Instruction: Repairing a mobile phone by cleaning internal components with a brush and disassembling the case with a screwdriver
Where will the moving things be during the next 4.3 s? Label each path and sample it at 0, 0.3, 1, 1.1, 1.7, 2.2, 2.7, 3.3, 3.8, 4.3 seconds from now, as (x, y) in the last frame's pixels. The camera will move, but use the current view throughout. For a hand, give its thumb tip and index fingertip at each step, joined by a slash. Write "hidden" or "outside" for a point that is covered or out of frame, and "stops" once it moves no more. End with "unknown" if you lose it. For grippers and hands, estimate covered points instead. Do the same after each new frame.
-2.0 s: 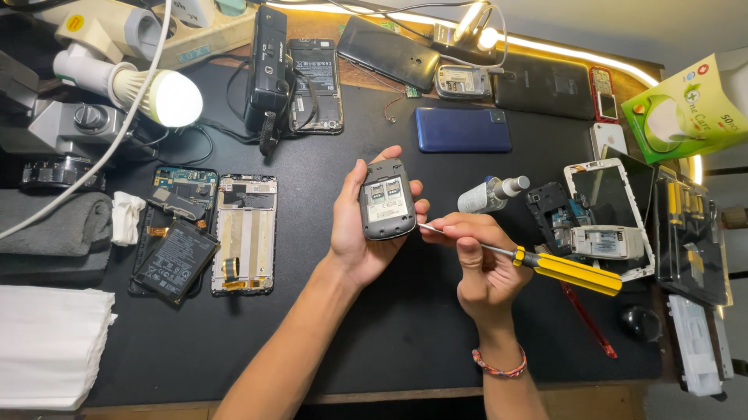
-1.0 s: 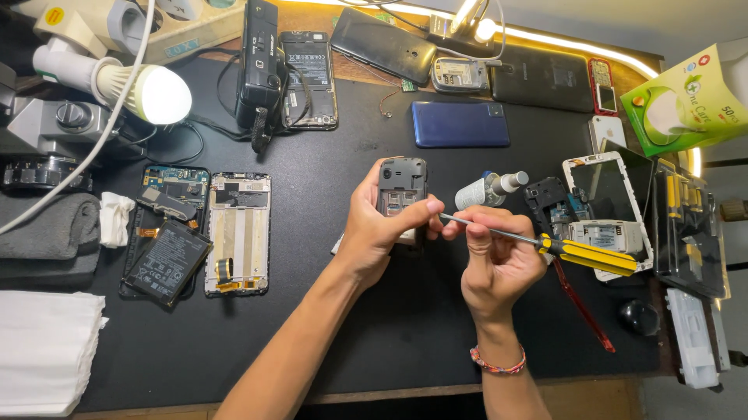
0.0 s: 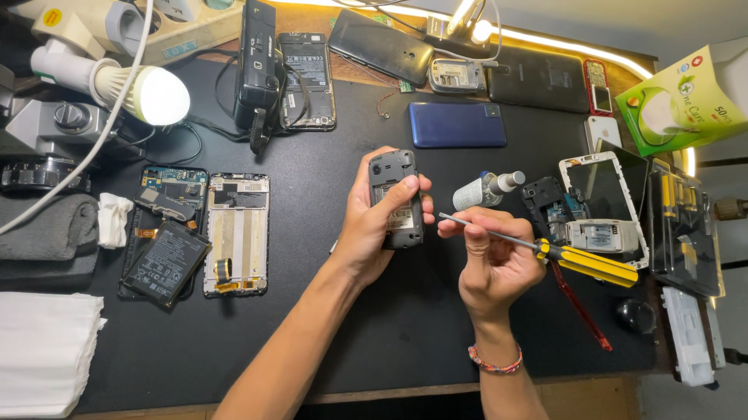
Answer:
small dark phone with open back: (395, 198) (390, 198) (373, 194) (372, 195) (373, 197) (372, 192) (367, 187) stops
yellow-handled screwdriver: (543, 249) (515, 270) (475, 302) (465, 302) (501, 269) (502, 261) (490, 268) (483, 269) (499, 243) (481, 257)
left hand: (413, 177)/(401, 154) (398, 170)/(386, 152) (388, 170)/(355, 150) (387, 171)/(352, 153) (386, 171)/(354, 156) (384, 167)/(354, 152) (378, 162)/(343, 140) (377, 165)/(343, 149) (375, 168)/(348, 155) (386, 171)/(349, 152)
right hand: (475, 222)/(476, 222) (435, 236)/(442, 238) (414, 235)/(423, 239) (415, 234)/(420, 242) (429, 229)/(430, 236) (427, 228)/(433, 230) (420, 225)/(425, 229) (413, 221)/(419, 231) (421, 220)/(427, 224) (412, 223)/(416, 226)

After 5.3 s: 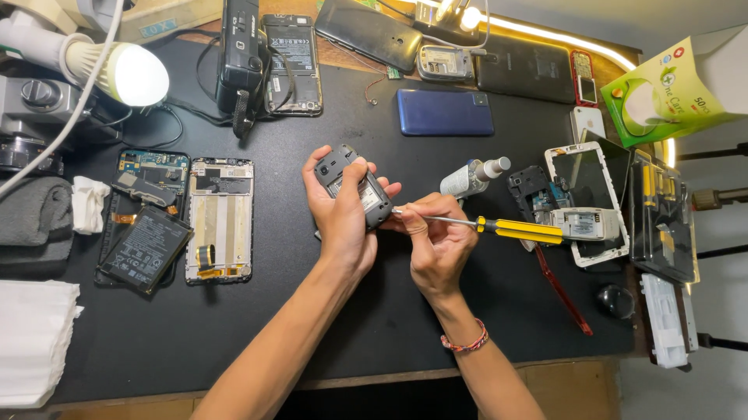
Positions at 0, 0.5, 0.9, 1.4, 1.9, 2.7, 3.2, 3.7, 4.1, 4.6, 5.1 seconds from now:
small dark phone with open back: (354, 188) (348, 182) (351, 187) (358, 186) (353, 182) (363, 175) (362, 181) (366, 189) (359, 187) (363, 193) (359, 201)
yellow-handled screwdriver: (482, 225) (475, 230) (482, 231) (484, 231) (495, 240) (448, 251) (450, 258) (422, 238) (401, 223) (436, 257) hidden
left hand: (361, 161)/(330, 150) (365, 160)/(326, 140) (362, 163)/(326, 147) (366, 163)/(338, 145) (358, 157)/(333, 145) (324, 148)/(337, 117) (325, 150)/(356, 138) (330, 148)/(354, 145) (324, 149)/(347, 148) (329, 154)/(351, 153) (328, 156)/(342, 158)
right hand: (404, 205)/(409, 209) (401, 208)/(404, 214) (405, 209)/(407, 215) (397, 214)/(401, 217) (434, 211)/(427, 206) (445, 210)/(443, 169) (415, 234)/(398, 224) (379, 267)/(368, 267) (412, 237)/(394, 228) (409, 245)/(392, 241) (407, 255)/(394, 257)

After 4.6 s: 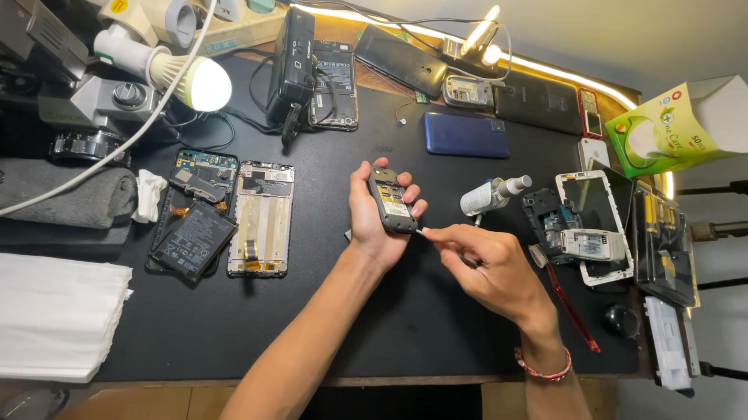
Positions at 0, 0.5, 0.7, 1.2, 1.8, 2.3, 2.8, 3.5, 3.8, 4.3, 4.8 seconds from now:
small dark phone with open back: (393, 199) (391, 206) (390, 206) (389, 201) (408, 205) (410, 207) (413, 208) (394, 196) (398, 197) (400, 194) (403, 200)
yellow-handled screwdriver: (465, 257) hidden hidden hidden hidden hidden hidden hidden hidden (451, 232) (520, 276)
left hand: (366, 163)/(384, 164) (367, 164)/(378, 167) (370, 165)/(379, 168) (365, 163)/(376, 162) (382, 175)/(406, 171) (388, 181)/(409, 177) (391, 184)/(411, 179) (367, 171)/(387, 167) (369, 166)/(391, 164) (366, 160)/(389, 153) (370, 165)/(389, 159)
right hand: (440, 245)/(425, 240) (438, 255)/(426, 256) (435, 255)/(425, 259) (431, 249)/(419, 245) (437, 229)/(440, 231) (441, 218)/(440, 231) (449, 218)/(439, 230) (447, 249)/(470, 212) (454, 236)/(442, 237) (453, 235)/(441, 227) (455, 239)/(440, 246)

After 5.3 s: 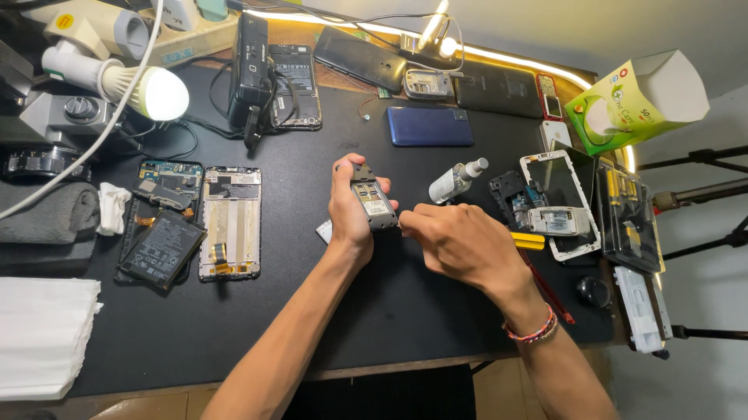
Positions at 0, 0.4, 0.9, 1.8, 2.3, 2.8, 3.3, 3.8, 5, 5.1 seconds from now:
yellow-handled screwdriver: (485, 237) (474, 231) (472, 236) (472, 229) (473, 237) (476, 239) (470, 241) (484, 246) (476, 224) (477, 223)
left hand: (344, 165)/(362, 161) (331, 164)/(346, 161) (330, 163)/(348, 162) (329, 173)/(345, 169) (334, 175)/(349, 169) (340, 173)/(354, 169) (338, 169)/(359, 167) (339, 169)/(356, 165) (330, 179)/(342, 171) (333, 177)/(344, 170)
right hand: (417, 223)/(417, 235) (404, 214)/(413, 229) (401, 211)/(414, 232) (402, 215)/(412, 235) (413, 223)/(412, 236) (409, 224)/(417, 242) (403, 221)/(412, 240) (411, 222)/(404, 226) (405, 216)/(414, 236) (406, 216)/(415, 236)

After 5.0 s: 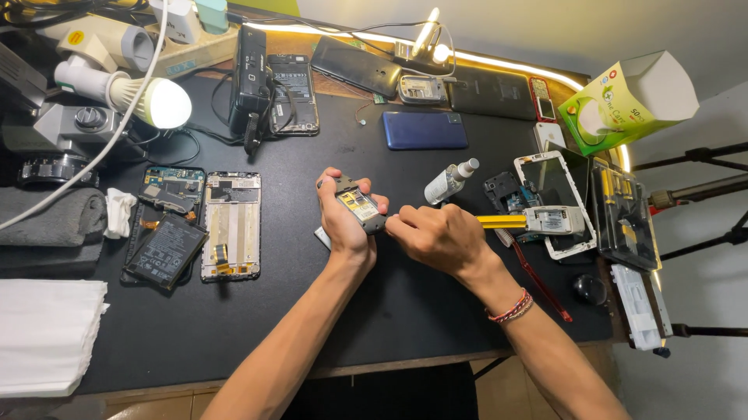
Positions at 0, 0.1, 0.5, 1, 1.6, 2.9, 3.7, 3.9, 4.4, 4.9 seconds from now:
yellow-handled screwdriver: (467, 222) (468, 220) (457, 233) (454, 235) (449, 238) hidden (472, 233) (466, 230) (451, 241) (446, 237)
left hand: (327, 181)/(338, 174) (330, 179)/(341, 172) (332, 170)/(348, 167) (331, 164)/(348, 162) (320, 165)/(335, 159) (317, 168)/(332, 164) (341, 168)/(354, 163) (332, 171)/(347, 166) (321, 171)/(334, 165) (320, 167)/(333, 162)
right hand: (399, 215)/(408, 234) (400, 214)/(409, 234) (397, 215)/(404, 233) (417, 211)/(393, 199) (394, 218)/(385, 222) (402, 220)/(387, 221) (419, 223)/(414, 239) (415, 221)/(408, 237) (401, 215)/(387, 232) (395, 215)/(385, 229)

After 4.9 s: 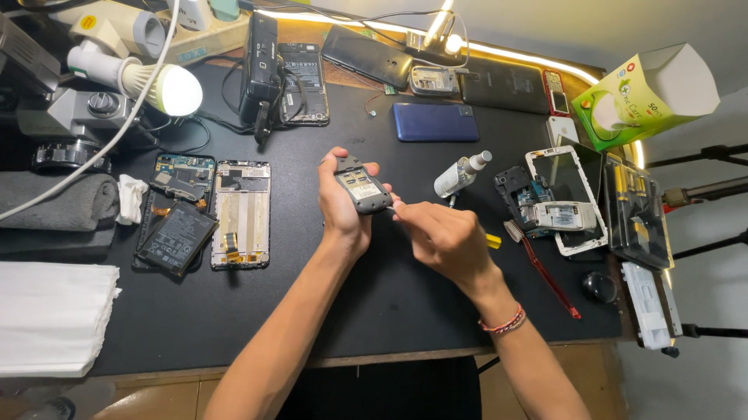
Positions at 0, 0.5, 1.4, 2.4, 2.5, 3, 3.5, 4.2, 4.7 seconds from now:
small dark phone with open back: (362, 186) (370, 188) (363, 189) (367, 182) (388, 190) (405, 202) (381, 193) (383, 200) (384, 201)
yellow-handled screwdriver: (458, 230) (455, 228) (458, 233) (440, 216) (443, 210) (443, 220) (445, 227) stops
left hand: (330, 159)/(343, 153) (340, 160)/(354, 156) (327, 166)/(340, 160) (335, 154)/(352, 148) (358, 157)/(380, 153) (386, 168)/(413, 163) (360, 167)/(381, 153) (372, 225)/(378, 155) (372, 249)/(376, 166)
right hand: (406, 207)/(395, 221) (404, 214)/(389, 225) (408, 216)/(379, 216) (417, 206)/(418, 201) (431, 196)/(427, 190) (434, 198)/(431, 196) (380, 235)/(382, 219) (381, 237)/(381, 229) (384, 231)/(383, 227)

